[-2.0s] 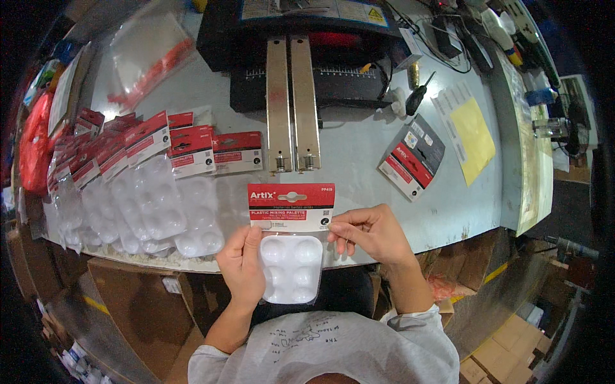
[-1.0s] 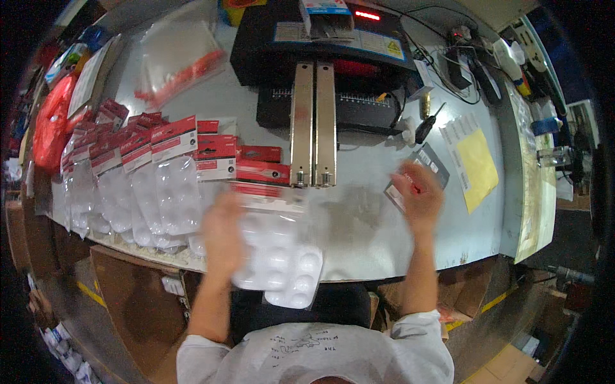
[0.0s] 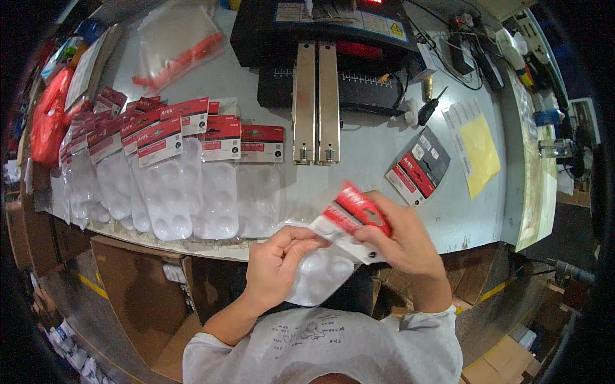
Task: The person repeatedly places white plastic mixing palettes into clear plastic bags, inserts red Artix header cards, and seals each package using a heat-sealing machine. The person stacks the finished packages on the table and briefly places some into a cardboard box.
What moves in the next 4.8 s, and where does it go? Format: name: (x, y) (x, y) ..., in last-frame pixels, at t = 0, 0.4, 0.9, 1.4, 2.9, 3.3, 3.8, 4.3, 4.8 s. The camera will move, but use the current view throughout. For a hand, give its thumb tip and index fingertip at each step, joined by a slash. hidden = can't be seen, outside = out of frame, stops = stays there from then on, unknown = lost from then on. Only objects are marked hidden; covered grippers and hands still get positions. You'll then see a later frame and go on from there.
white palette in clear bag: (315, 274) (308, 269) (300, 257) (299, 246) (178, 175) stops
red Artix header card: (354, 223) (337, 226) (306, 204) (302, 187) (169, 121) stops
white palette in clear bag: hidden hidden hidden hidden (299, 255) (304, 247) (304, 245) (309, 256) (315, 254)
red Artix header card: (418, 168) (418, 168) (418, 168) (418, 168) (414, 170) (377, 206) (338, 198) (331, 209) (326, 210)
left hand: (308, 239)/(313, 234) (306, 238)/(307, 238) (270, 221)/(279, 223) (269, 195)/(274, 208) (280, 225)/(270, 219) (288, 213)/(276, 215) (297, 224)/(304, 214) (300, 224)/(298, 225) (291, 223)/(293, 226)
right hand: (359, 235)/(368, 206) (338, 231)/(344, 223) (346, 227)/(342, 229) (337, 201)/(335, 206) (405, 174)/(429, 146) (366, 218)/(379, 179) (327, 210)/(341, 197) (324, 223)/(330, 206) (322, 225)/(335, 200)

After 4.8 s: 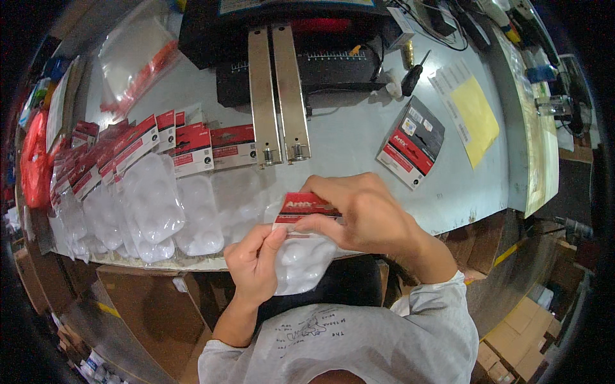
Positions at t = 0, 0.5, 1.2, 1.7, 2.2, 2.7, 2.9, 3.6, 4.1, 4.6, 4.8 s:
white palette in clear bag: (302, 262) (291, 265) (178, 243) (151, 199) (151, 199) (151, 199) (151, 199) (151, 199) hidden hidden hidden
red Artix header card: (307, 211) (281, 200) (153, 171) (150, 136) (150, 136) (150, 136) (150, 136) (150, 136) hidden hidden hidden
white palette in clear bag: hidden hidden (290, 239) (292, 241) (304, 269) (289, 261) (290, 262) (230, 249) (154, 211) stops
red Artix header card: (411, 143) (411, 143) (411, 143) (407, 147) (302, 225) (281, 204) (282, 202) (218, 177) (134, 152) stops
white palette in clear bag: hidden hidden (287, 282) (287, 282) (287, 282) (287, 282) (287, 282) (287, 282) (293, 257) (299, 264) (298, 270)
red Artix header card: hidden hidden hidden hidden (406, 146) (406, 146) (406, 146) (406, 146) (404, 150) (312, 214) (307, 220)
left hand: (275, 228)/(278, 231) (246, 216)/(258, 222) (141, 197)/(140, 189) (274, 205)/(264, 205) (291, 236)/(293, 236) (256, 224)/(266, 229) (249, 221)/(264, 230) (176, 190)/(187, 192) (284, 222)/(272, 221) (289, 232)/(292, 230) (286, 230)/(286, 230)
right hand: (305, 229)/(317, 198) (327, 210)/(323, 215) (394, 143)/(421, 110) (398, 144)/(418, 118) (304, 228)/(318, 200) (330, 212)/(332, 211) (332, 216)/(330, 221) (382, 144)/(408, 115) (399, 160)/(421, 121) (314, 228)/(326, 198) (310, 232)/(325, 208)

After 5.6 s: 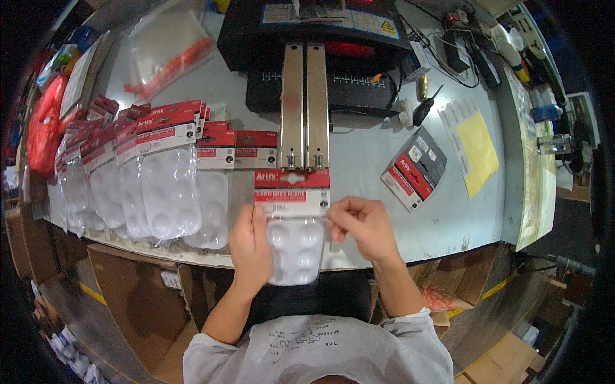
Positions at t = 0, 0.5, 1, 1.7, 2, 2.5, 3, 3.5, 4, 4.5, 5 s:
white palette in clear bag: (294, 252) (295, 215) (198, 164) stops
red Artix header card: (292, 193) (279, 151) (215, 103) stops
stack of bagged white palettes: hidden hidden hidden (391, 327) (391, 327) (391, 327) (390, 324) (389, 322) (447, 341) (286, 267) (289, 254)
left hand: (258, 205)/(264, 210) (269, 178)/(269, 183) (194, 183)/(158, 141) (362, 266)/(366, 248) (409, 327)/(434, 322) (404, 305)/(416, 300) (407, 309)/(418, 304) (402, 305)/(412, 301) (401, 361)/(436, 317) (261, 287)/(280, 231) (273, 299)/(287, 239)
right hand: (330, 209)/(326, 215) (334, 176)/(327, 183) (362, 263)/(359, 258) (370, 358)/(363, 359) (365, 316)/(370, 322) (376, 332)/(386, 332) (374, 330)/(387, 328) (375, 321)/(381, 325) (427, 364)/(436, 329) (323, 284)/(357, 229) (324, 269)/(350, 207)

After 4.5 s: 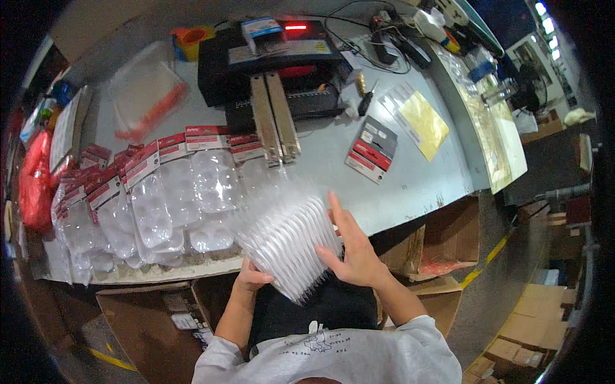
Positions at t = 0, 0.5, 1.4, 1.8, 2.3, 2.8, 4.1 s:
stack of bagged white palettes: (288, 245) (288, 238) (269, 230) (277, 236) (287, 234) stops
stack of bagged white palettes: hidden hidden (349, 200) (330, 212) (329, 206) stops
white palette in clear bag: hidden hidden hidden hidden (287, 236) (289, 236) (300, 244)
red Artix header card: (372, 150) (372, 150) (372, 150) (372, 150) (369, 149) (369, 149) (301, 194)
left hand: (271, 278)/(275, 229) (285, 287)/(283, 235) (275, 237)/(252, 224) (277, 241)/(251, 228) (264, 225)/(243, 214) (261, 213)/(252, 214) (286, 219)/(288, 220)
right hand: (323, 251)/(335, 198) (320, 245)/(326, 188) (351, 215)/(353, 194) (333, 228)/(340, 202) (363, 164)/(384, 132) (354, 172)/(378, 130) (298, 199)/(317, 185)

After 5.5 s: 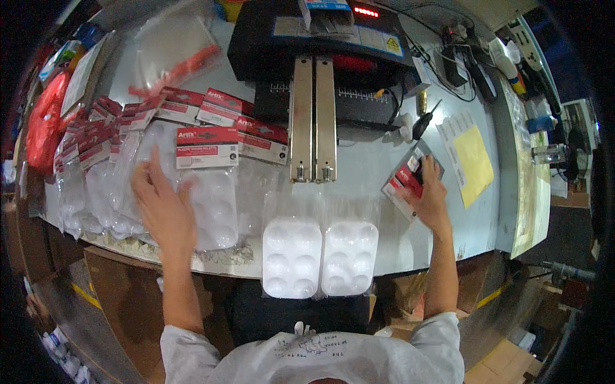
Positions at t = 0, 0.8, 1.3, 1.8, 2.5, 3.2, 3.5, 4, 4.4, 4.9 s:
white palette in clear bag: (292, 257) (293, 279) (316, 281) (309, 284) (294, 280) (273, 242) (201, 220) stops
red Artix header card: (410, 180) (410, 182) (362, 229) (335, 233) (301, 219) (266, 170) (201, 159) stops
white palette in clear bag: hidden hidden hidden hidden hidden hidden (292, 256) (285, 274) (310, 289) (312, 286)
red Artix header card: hidden hidden (418, 177) (418, 177) (418, 177) (418, 177) (410, 182) (414, 185) (337, 242) (338, 243)
left hand: (193, 179)/(174, 173) (276, 241)/(286, 234) (311, 254)/(320, 247) (298, 250)/(302, 254) (265, 235)/(273, 240) (230, 183)/(234, 183) (248, 214)/(229, 208) (265, 236)/(267, 224) (303, 256)/(307, 254) (304, 256)/(305, 257)
right hand: (404, 183)/(427, 156) (396, 197)/(427, 158) (365, 238)/(373, 211) (328, 245)/(341, 226) (340, 247)/(336, 255) (372, 180)/(374, 171) (392, 196)/(424, 154) (402, 201)/(419, 178) (331, 252)/(347, 231) (330, 258)/(343, 236)

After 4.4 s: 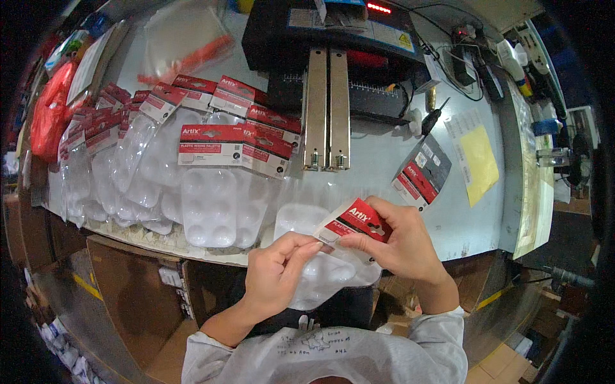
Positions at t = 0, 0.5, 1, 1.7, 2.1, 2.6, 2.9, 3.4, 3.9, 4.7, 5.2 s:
white palette in clear bag: (319, 278) (321, 276) (304, 265) (308, 258) (309, 252) (308, 231) (306, 233) (211, 205) (204, 194) stops
red Artix header card: (353, 228) (352, 229) (322, 205) (312, 188) (313, 180) (300, 156) (295, 159) (213, 140) (213, 133) stops
white palette in clear bag: hidden hidden hidden hidden hidden hidden hidden (296, 242) (299, 242) (313, 272) (303, 270)
red Artix header card: (422, 173) (422, 173) (422, 173) (422, 173) (422, 173) (422, 173) (422, 173) (414, 169) (416, 171) (343, 222) (319, 212)
left hand: (313, 245)/(317, 243) (314, 245)/(314, 246) (275, 226)/(282, 226) (275, 204)/(286, 210) (281, 199)/(288, 205) (276, 177)/(279, 184) (266, 182)/(266, 187) (233, 187)/(236, 152) (285, 215)/(270, 206) (306, 239)/(312, 237) (285, 229)/(290, 229)
right hand: (341, 241)/(358, 221) (341, 247)/(354, 226) (353, 236)/(348, 244) (350, 209)/(343, 219) (349, 203)/(345, 214) (349, 178)/(344, 187) (361, 178)/(352, 185) (393, 200)/(430, 156) (397, 198)/(427, 167) (336, 234)/(344, 218) (351, 228)/(353, 223)

